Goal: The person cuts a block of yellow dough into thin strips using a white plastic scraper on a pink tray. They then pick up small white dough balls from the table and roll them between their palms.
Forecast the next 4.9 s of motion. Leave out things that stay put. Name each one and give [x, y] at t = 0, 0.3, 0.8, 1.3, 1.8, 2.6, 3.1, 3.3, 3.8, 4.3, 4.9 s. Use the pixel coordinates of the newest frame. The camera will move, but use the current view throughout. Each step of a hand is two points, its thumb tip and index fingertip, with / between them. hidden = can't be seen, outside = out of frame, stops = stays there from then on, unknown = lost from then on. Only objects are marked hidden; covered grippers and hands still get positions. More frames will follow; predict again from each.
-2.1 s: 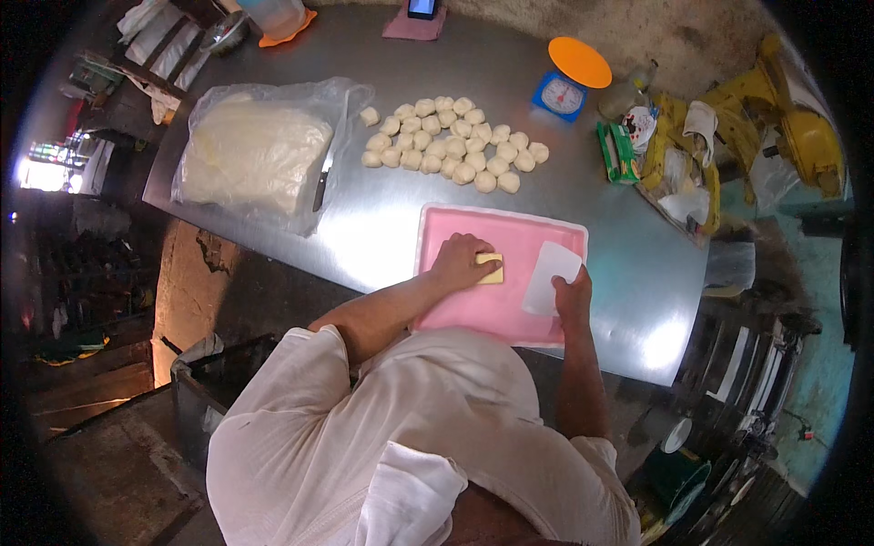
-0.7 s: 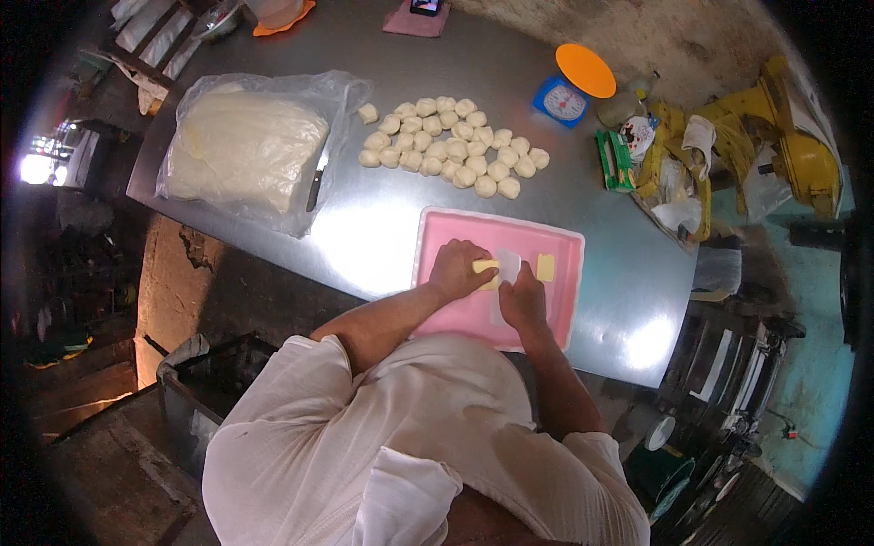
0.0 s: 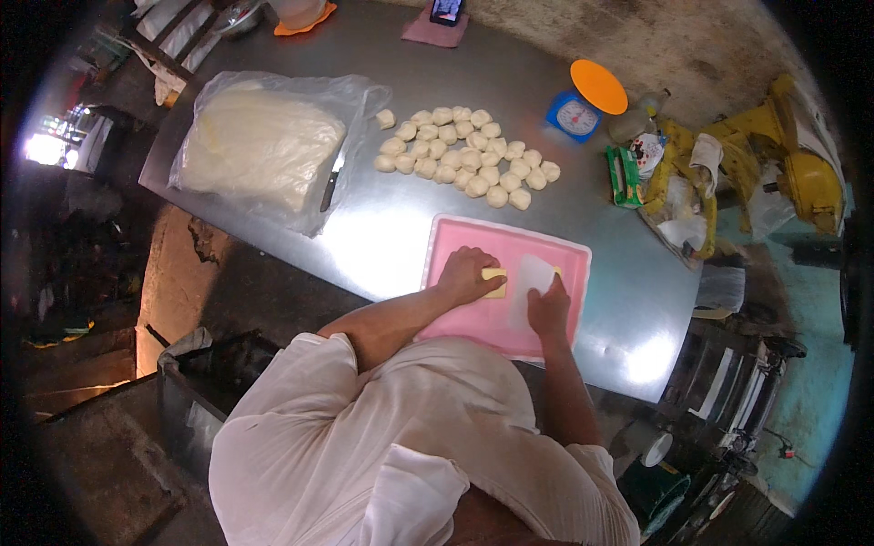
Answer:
white plastic scraper: [531, 288] [545, 288] [543, 288] [544, 286] [532, 286] [517, 289] [513, 289] [511, 290] [512, 289] [529, 274] [609, 300]
right hand: [535, 289]/[541, 271] [554, 289]/[560, 272] [552, 290]/[556, 272] [552, 290]/[557, 271] [536, 288]/[549, 271] [520, 293]/[529, 276] [514, 292]/[523, 275] [511, 292]/[520, 277] [514, 292]/[524, 275] [535, 275]/[544, 256] [619, 300]/[610, 291]

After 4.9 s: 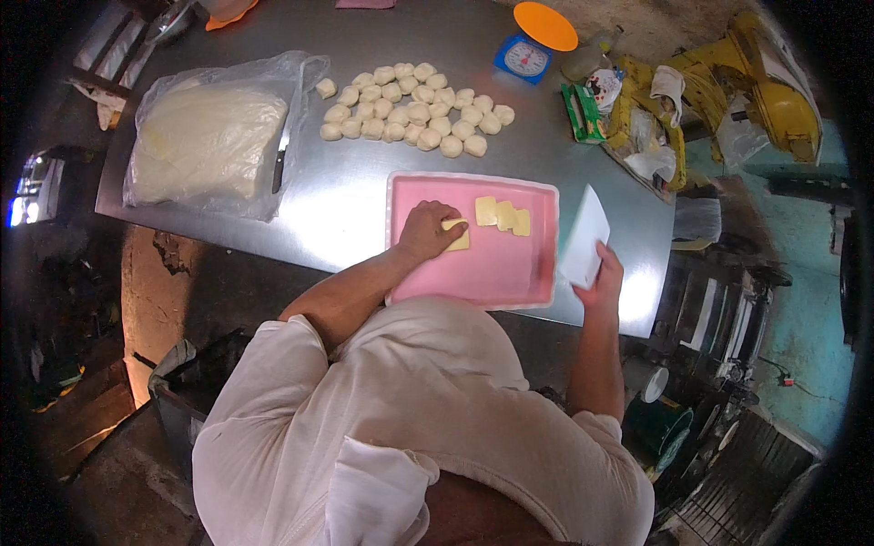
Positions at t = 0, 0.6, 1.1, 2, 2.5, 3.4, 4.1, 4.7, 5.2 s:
white plastic scraper: [584, 238] [559, 368] [572, 297] [486, 244] [479, 238] [475, 235] [492, 214] [496, 216] [486, 235]
right hand: [595, 237]/[584, 229] [571, 351]/[558, 363] [587, 288]/[570, 282] [491, 245]/[500, 223] [484, 241]/[491, 219] [474, 242]/[481, 226] [496, 213]/[506, 196] [503, 215]/[511, 196] [490, 235]/[496, 216]

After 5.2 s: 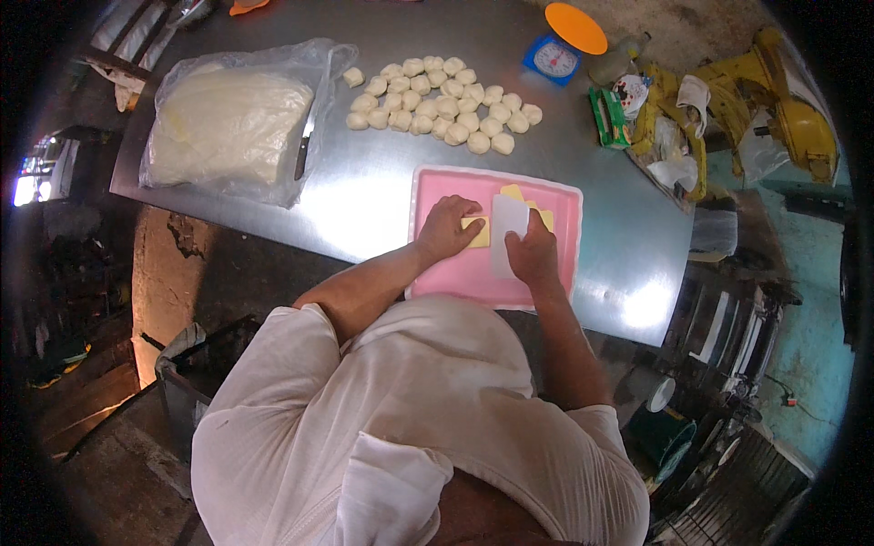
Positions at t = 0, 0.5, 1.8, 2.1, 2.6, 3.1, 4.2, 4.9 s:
white plastic scraper: [508, 233] [498, 235] [497, 235] [502, 238] [514, 232] [567, 218] [500, 237] [493, 238]
left hand: [481, 225]/[476, 211] [480, 227]/[475, 215] [281, 146]/[293, 122] [474, 244]/[474, 210] [459, 255]/[468, 217] [462, 257]/[470, 217] [478, 230]/[471, 216] [478, 229]/[471, 218]
right hand: [512, 233]/[519, 214] [503, 235]/[509, 217] [499, 241]/[506, 226] [503, 241]/[510, 221] [518, 230]/[525, 211] [572, 214]/[576, 199] [506, 237]/[515, 215] [496, 239]/[507, 222]

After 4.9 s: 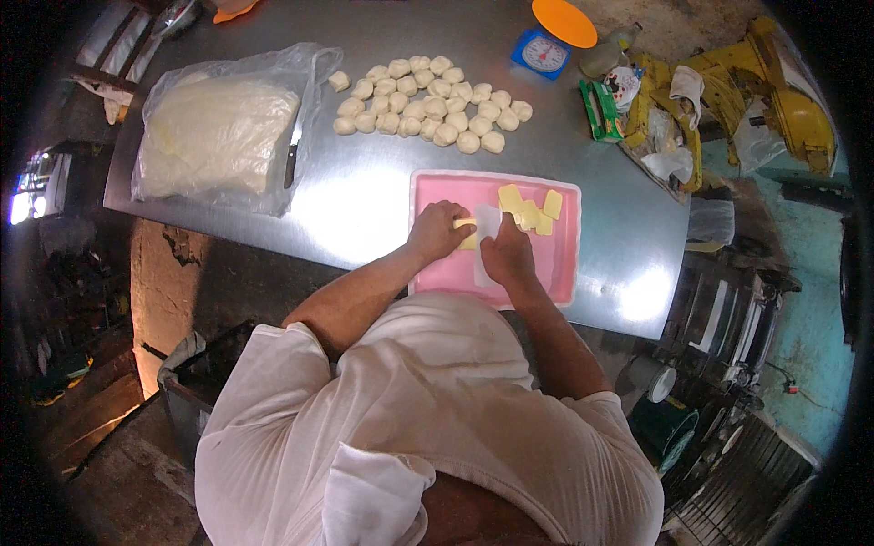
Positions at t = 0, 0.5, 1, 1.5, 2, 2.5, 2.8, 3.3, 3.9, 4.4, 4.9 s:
white plastic scraper: [486, 238] [478, 231] [518, 227] [507, 214] [504, 225] [486, 237] [483, 237] [475, 227] [507, 223] [527, 206] [141, 357]
left hand: [471, 229]/[464, 218] [470, 229]/[462, 217] [471, 227]/[461, 216] [473, 227]/[461, 216] [464, 229]/[457, 215] [468, 230]/[455, 217] [468, 231]/[456, 218] [466, 231]/[455, 216] [470, 241]/[458, 217] [469, 256]/[461, 216] [469, 249]/[452, 214]
right hand: [489, 239]/[500, 221] [478, 242]/[488, 227] [520, 225]/[528, 207] [514, 212]/[518, 191] [509, 224]/[516, 201] [491, 235]/[497, 214] [485, 237]/[494, 222] [474, 240]/[482, 224] [513, 221]/[519, 201] [539, 205]/[548, 190] [282, 175]/[284, 155]

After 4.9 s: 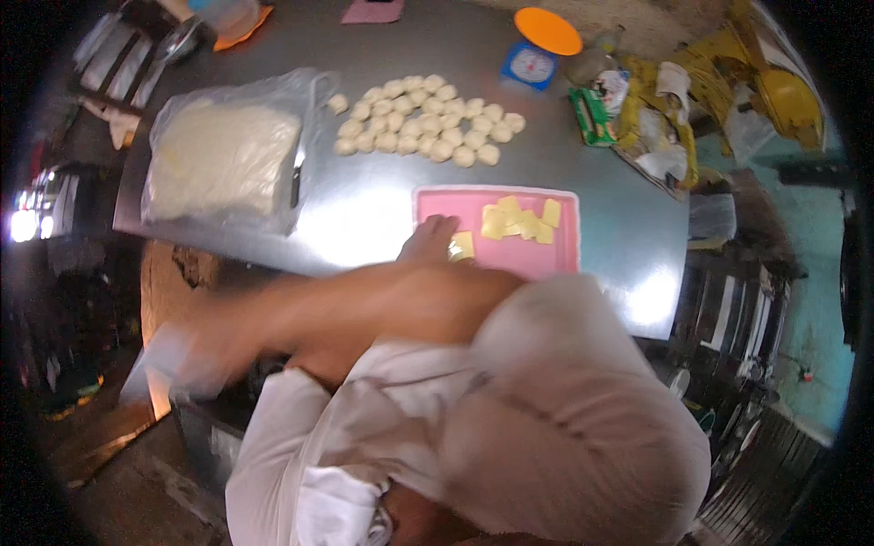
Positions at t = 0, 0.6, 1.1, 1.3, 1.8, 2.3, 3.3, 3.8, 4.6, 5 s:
white plastic scraper: [153, 363] [535, 214] [580, 280] [565, 268] [557, 268] [547, 246] [557, 270] [553, 270] [545, 251] [566, 261]
yellow block: [460, 246] [469, 251] [448, 227] [439, 218] stops
thin yellow slice: [545, 233] [545, 233] [545, 233] [545, 233] [545, 233] [545, 233] [512, 265] [528, 255] stops
thin yellow slice: [550, 212] [550, 212] [550, 212] [550, 212] [560, 214] [522, 269] hidden hidden [475, 251] [475, 251]
left hand: [473, 260]/[456, 227] [468, 267]/[478, 225] [458, 234]/[464, 200] [522, 247]/[520, 215] [549, 221]/[549, 204] [525, 253]/[522, 230] [506, 271]/[504, 250] [530, 250]/[526, 236] [535, 252]/[526, 240] [537, 234]/[539, 232]
right hand: [289, 192]/[291, 173] [545, 219]/[550, 207] [590, 284]/[592, 274] [575, 265]/[576, 259] [565, 266]/[570, 261] [559, 239]/[562, 233] [562, 267]/[570, 257] [560, 271]/[573, 255] [547, 266]/[558, 247] [574, 261]/[577, 247]

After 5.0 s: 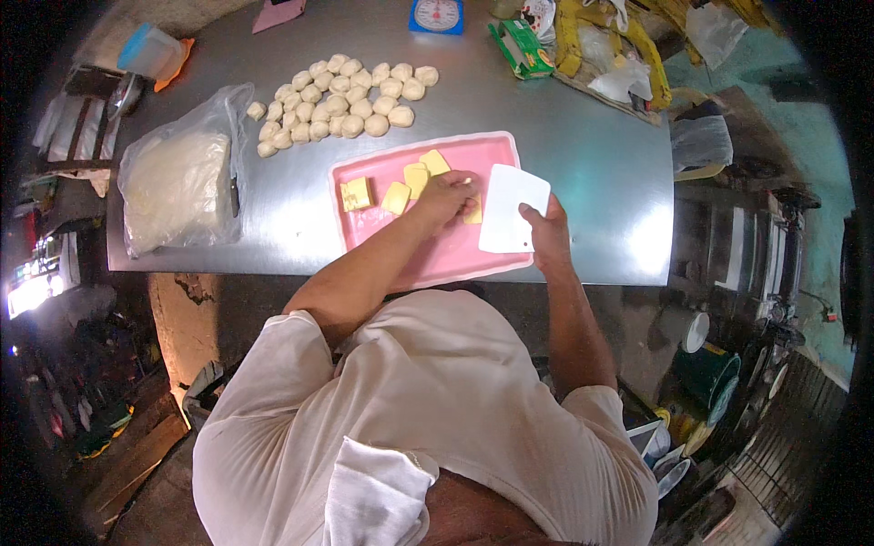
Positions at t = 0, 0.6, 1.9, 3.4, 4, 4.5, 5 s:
white plastic scraper: [512, 209] [490, 214] [488, 216] [485, 224] [480, 212] [499, 215] [534, 199]
thin yellow slice: [472, 210] [471, 209] [468, 210] [453, 211] [461, 204] [446, 189] [479, 166]
left hand: [475, 186]/[478, 184] [473, 206]/[462, 201] [472, 204]/[464, 193] [462, 188]/[464, 186] [463, 205]/[457, 195] [465, 194]/[462, 188] [488, 173]/[480, 157]
right hand: [520, 208]/[524, 191] [493, 217]/[502, 200] [490, 218]/[500, 199] [497, 217]/[499, 196] [483, 215]/[493, 199] [501, 213]/[511, 194] [539, 198]/[548, 189]

